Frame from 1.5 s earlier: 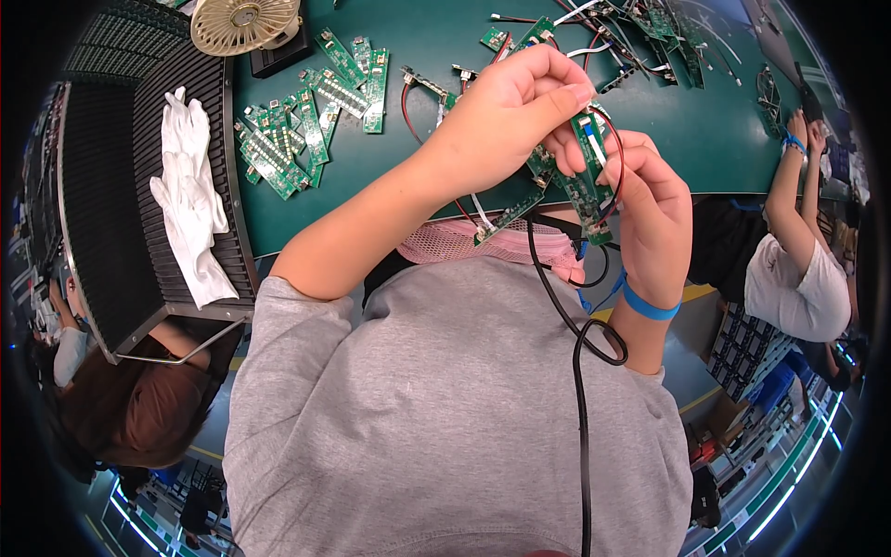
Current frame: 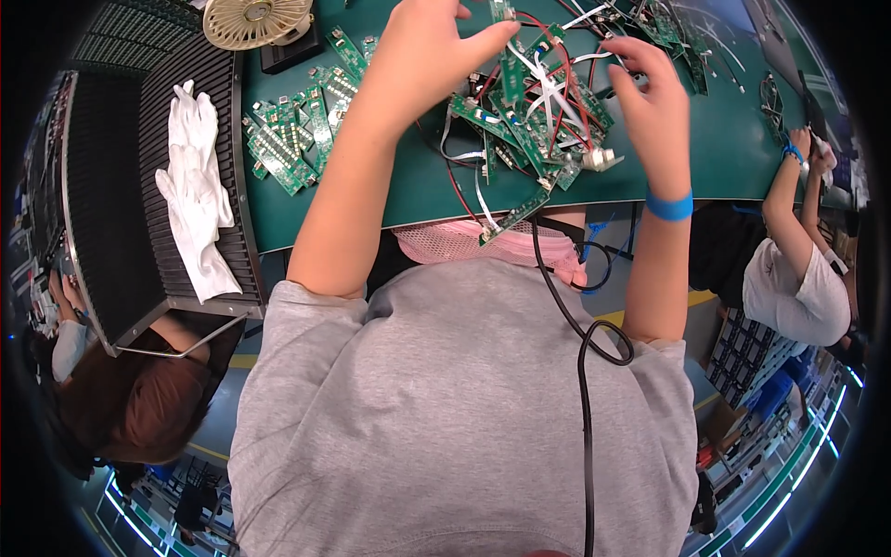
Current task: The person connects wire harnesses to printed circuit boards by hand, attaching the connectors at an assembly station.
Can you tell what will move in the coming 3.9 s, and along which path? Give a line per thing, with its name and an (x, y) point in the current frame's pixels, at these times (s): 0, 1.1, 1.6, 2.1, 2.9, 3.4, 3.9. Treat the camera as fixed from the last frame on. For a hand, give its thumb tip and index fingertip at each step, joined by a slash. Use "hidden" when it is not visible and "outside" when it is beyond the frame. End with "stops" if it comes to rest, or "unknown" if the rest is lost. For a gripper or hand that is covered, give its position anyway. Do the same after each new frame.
narrow green LED circuit board: hidden hidden hidden hidden (502, 18) (582, 124) (570, 144)
small green board with red wire harness and ribbon cable: hidden hidden (623, 65) (689, 91) (681, 191) (602, 213) (595, 198)
left hand: (514, 20)/outside outside outside outside outside (588, 117)/(600, 114) (590, 128)/(597, 137)
right hand: (616, 69)/(610, 45) (664, 55)/(661, 46) (617, 58)/(604, 44) (707, 74)/(695, 58) (704, 128)/(688, 121) (647, 178)/(625, 168) (640, 160)/(611, 162)

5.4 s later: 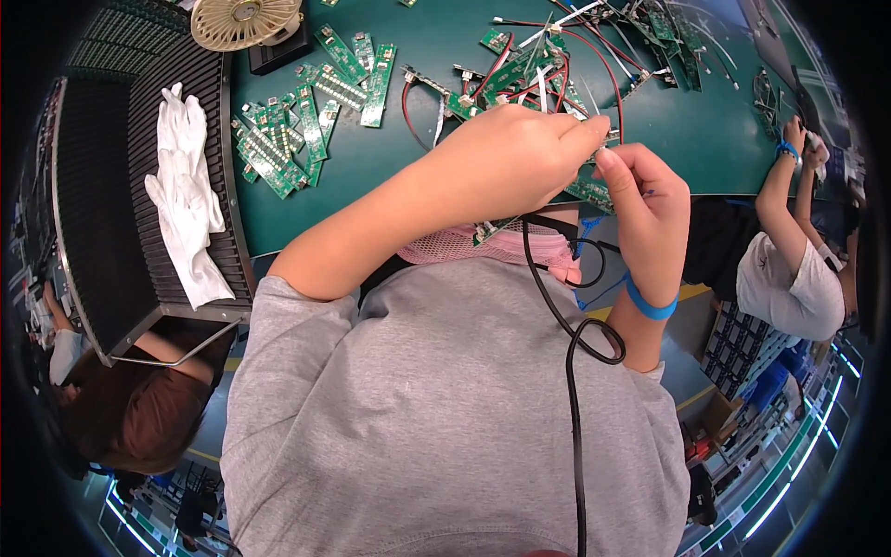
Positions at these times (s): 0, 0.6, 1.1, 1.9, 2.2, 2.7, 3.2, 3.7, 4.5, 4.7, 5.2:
narrow green LED circuit board: (601, 138) (588, 167) (592, 151) (567, 162) (568, 166) (573, 181) (576, 190) (610, 164) (619, 154) stops
small green board with red wire harness and ribbon cable: (590, 191) (598, 211) (600, 203) (600, 168) (606, 162) (623, 143) (632, 146) (652, 152) (664, 146) stops
left hand: (576, 152)/(606, 131) (572, 176)/(607, 153) (589, 185)/(598, 158) (594, 120)/(579, 108) (596, 123)/(583, 110) (603, 142)/(593, 127) (601, 154)/(596, 136) (603, 134)/(592, 108) (597, 143)/(597, 114) stops
right hand: (604, 156)/(601, 170) (597, 182)/(605, 197) (607, 180)/(610, 184) (625, 174)/(631, 157) (633, 171)/(639, 157) (622, 164)/(629, 149) (623, 183)/(623, 180) (648, 180)/(631, 182) (663, 175)/(650, 178) stops

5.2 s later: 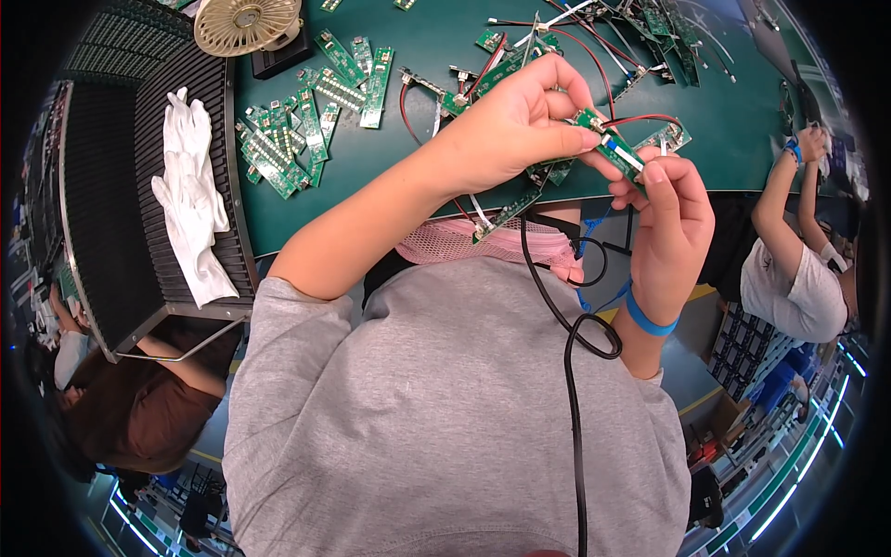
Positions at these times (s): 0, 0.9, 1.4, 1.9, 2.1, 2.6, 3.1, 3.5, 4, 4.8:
narrow green LED circuit board: (614, 148) (594, 146) (560, 145) (539, 114) (539, 114) (539, 114) (539, 114) (539, 114) (539, 114) hidden
small green board with red wire harness and ribbon cable: (664, 141) (668, 146) (656, 155) (588, 178) (588, 178) (588, 178) (588, 178) (588, 178) (588, 178) hidden
narrow green LED circuit board: (404, 4) (404, 4) (404, 4) outside outside outside outside outside (477, 50) (572, 95)
small green board with red wire harness and ribbon cable: hidden hidden hidden hidden hidden hidden (610, 33) (631, 24) (726, 166) (585, 175)
left hand: (590, 139)/(588, 110) (595, 144)/(578, 107) (578, 118)/(571, 78) outside (444, 4)/outside outside outside outside (505, 14)/(539, 11) (567, 118)/(586, 92)
right hand: (655, 167)/(645, 170) (620, 165)/(619, 170) (618, 174)/(620, 142) (632, 57)/(634, 37) (610, 51)/(608, 35) (608, 59)/(613, 53) (607, 65)/(605, 58) (696, 48)/(696, 45) (770, 99)/(757, 79) (588, 118)/(599, 116)

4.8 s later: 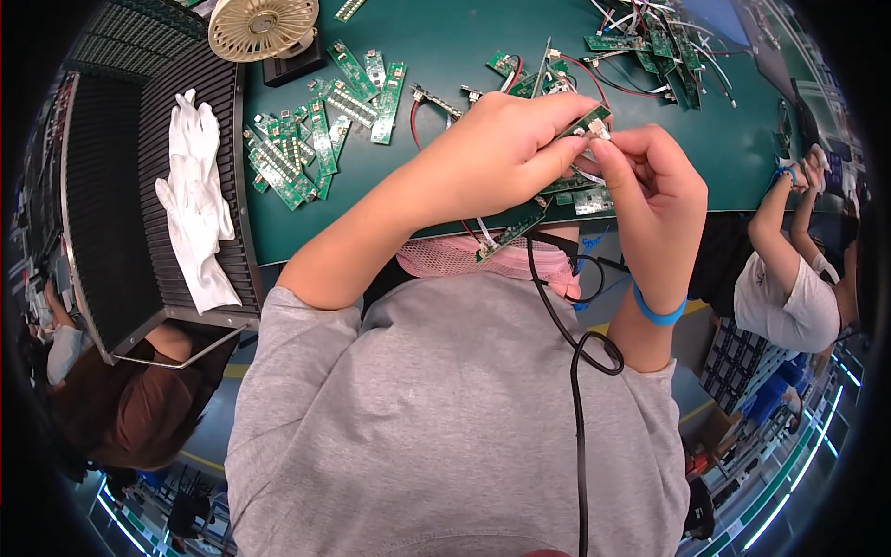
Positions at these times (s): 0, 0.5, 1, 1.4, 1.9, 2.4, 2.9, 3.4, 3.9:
narrow green LED circuit board: (585, 125) (597, 126) (594, 131) (593, 134) (580, 137) (566, 141) (569, 142) (584, 132) (581, 150)
small green board with red wire harness and ribbon cable: (590, 201) (594, 207) (591, 203) (591, 201) (606, 211) (605, 220) (604, 206) (611, 210) (592, 237)
left hand: (577, 145)/(595, 120) (570, 147)/(603, 112) (565, 153)/(597, 118) (565, 159)/(596, 125) (575, 157)/(597, 128) (581, 156)/(595, 129) (590, 157)/(616, 130) (581, 129)/(595, 101) (562, 75)/(584, 70)
right hand: (596, 146)/(606, 144) (595, 154)/(606, 165) (591, 158)/(606, 171) (592, 156)/(599, 164) (616, 168)/(624, 170) (622, 168)/(623, 162) (624, 138)/(622, 117) (619, 156)/(608, 149) (602, 145)/(592, 150)

